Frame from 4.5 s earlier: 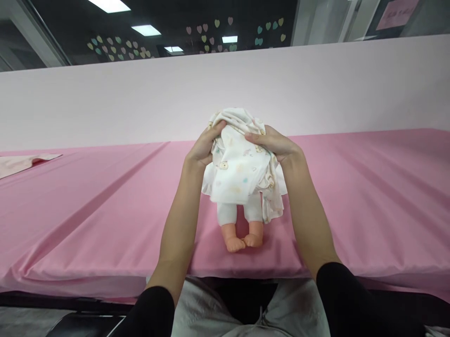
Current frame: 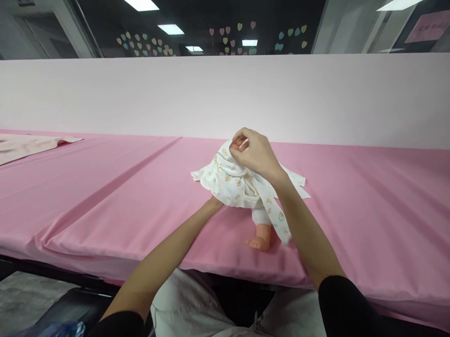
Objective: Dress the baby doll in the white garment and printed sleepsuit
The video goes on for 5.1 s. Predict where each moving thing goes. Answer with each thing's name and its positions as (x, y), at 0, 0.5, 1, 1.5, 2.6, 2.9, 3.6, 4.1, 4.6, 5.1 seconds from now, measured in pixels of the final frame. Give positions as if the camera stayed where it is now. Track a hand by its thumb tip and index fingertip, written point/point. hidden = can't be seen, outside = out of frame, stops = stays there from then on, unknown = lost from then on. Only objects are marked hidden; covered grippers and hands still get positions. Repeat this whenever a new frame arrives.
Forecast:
white printed baby pants: (238, 183) (228, 188) (220, 193) (230, 193) (248, 204) (250, 198) (250, 200) stops
baby doll: hidden (248, 185) (244, 178) (242, 175) (256, 181) stops
right hand: (235, 149)/(233, 145) (227, 167)/(245, 147) (222, 197)/(225, 183) (236, 229)/(216, 210) (253, 186)/(265, 186) (258, 185)/(261, 189) (262, 172)/(254, 177) (261, 178)/(253, 179) (259, 181)/(251, 179) (258, 180)/(252, 180)

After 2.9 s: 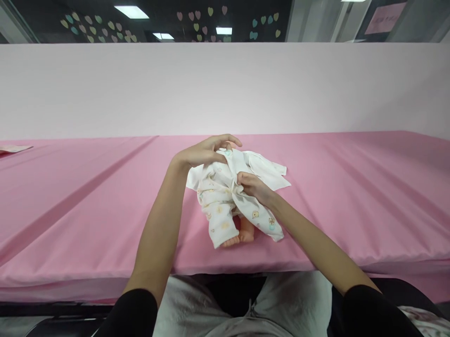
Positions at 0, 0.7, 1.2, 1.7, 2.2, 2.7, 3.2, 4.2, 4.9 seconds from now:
left hand: (230, 159)/(239, 144) (235, 179)/(234, 172) (241, 172)/(241, 169) (237, 177)/(243, 166) (234, 189)/(244, 178) (239, 177)/(251, 168) (239, 175)/(247, 159) (234, 187)/(250, 170) (228, 190)/(238, 165)
right hand: (236, 180)/(240, 184) (242, 166)/(234, 172) (241, 172)/(233, 175) (239, 176)/(231, 175) (238, 176)/(232, 175) (239, 186)/(234, 176) (240, 178)/(234, 175) (237, 192)/(231, 183) (245, 183)/(234, 178)

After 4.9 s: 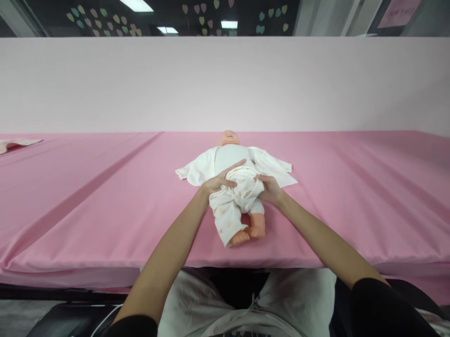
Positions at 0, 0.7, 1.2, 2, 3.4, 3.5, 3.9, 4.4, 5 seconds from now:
left hand: (237, 186)/(245, 162) (237, 182)/(243, 161) (238, 176)/(244, 161) (245, 197)/(254, 167) (233, 198)/(247, 167) (232, 200)/(248, 169) (241, 199)/(256, 171) (242, 197)/(254, 170) (244, 196)/(254, 171)
right hand: (254, 180)/(242, 175) (243, 191)/(235, 177) (243, 196)/(235, 177) (255, 188)/(244, 177) (257, 194)/(243, 179) (261, 192)/(247, 181) (247, 186)/(241, 181) (272, 210)/(262, 204) (253, 226)/(251, 224)

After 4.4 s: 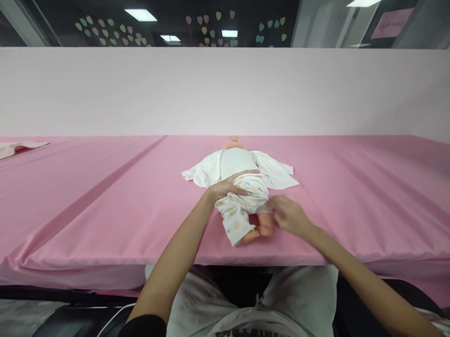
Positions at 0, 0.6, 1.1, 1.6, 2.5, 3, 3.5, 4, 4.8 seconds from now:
white printed baby pants: (241, 202) (239, 201) (243, 204) (249, 212) (254, 206) (248, 202) (246, 201) (252, 205) (257, 216)
left hand: (248, 196)/(258, 171) (250, 195)/(258, 172) (252, 200)/(263, 184) (257, 186)/(271, 181) (241, 192)/(248, 196) (243, 195)/(248, 197) (243, 193)/(254, 176) (247, 196)/(260, 186) (251, 199)/(254, 200)
right hand: (275, 209)/(266, 204) (259, 224)/(257, 222) (274, 167)/(282, 156) unknown

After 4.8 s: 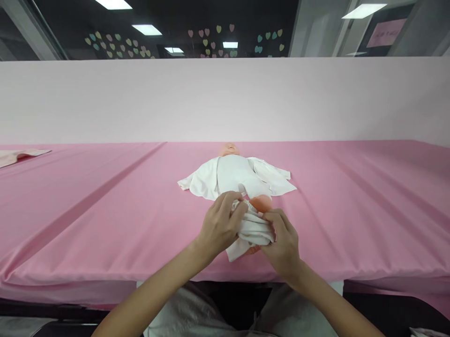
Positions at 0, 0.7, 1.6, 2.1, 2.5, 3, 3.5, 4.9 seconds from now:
white printed baby pants: (250, 229) (256, 228) (254, 236) (257, 241) (247, 243) (248, 228) (246, 225) (245, 229)
left hand: (243, 211)/(246, 213) (259, 227)/(280, 220) (243, 245)/(276, 224) (237, 242)/(270, 224) (231, 241)/(245, 245) (235, 216)/(252, 206) (242, 217)/(260, 212) (249, 224)/(266, 201)
right hand: (260, 227)/(261, 221) (253, 226)/(262, 205) (240, 227)/(251, 202) (247, 226)/(258, 209) (236, 238)/(263, 207) (255, 225)/(253, 206) (269, 224)/(263, 209) (262, 228)/(260, 207)

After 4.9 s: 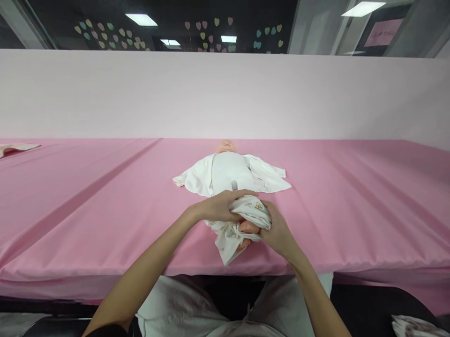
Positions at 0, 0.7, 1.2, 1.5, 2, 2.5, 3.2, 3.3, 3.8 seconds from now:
white printed baby pants: (239, 225) (243, 226) (240, 223) (240, 225) (243, 212) (243, 211) (244, 215) (244, 214) (244, 206)
left hand: (243, 220)/(260, 198) (243, 223)/(261, 195) (234, 189)/(232, 202) (243, 204)/(239, 213) (238, 202)/(234, 192) (232, 194)/(228, 179) (225, 206)/(214, 209) (222, 201)/(211, 204) (221, 178)/(217, 182)
right hand: (256, 224)/(254, 203) (260, 217)/(259, 204) (271, 215)/(269, 222) (264, 213)/(261, 215) (255, 174)/(253, 182) (232, 184)/(233, 178) (249, 192)/(252, 193) (249, 188)/(252, 189) (239, 172)/(245, 174)

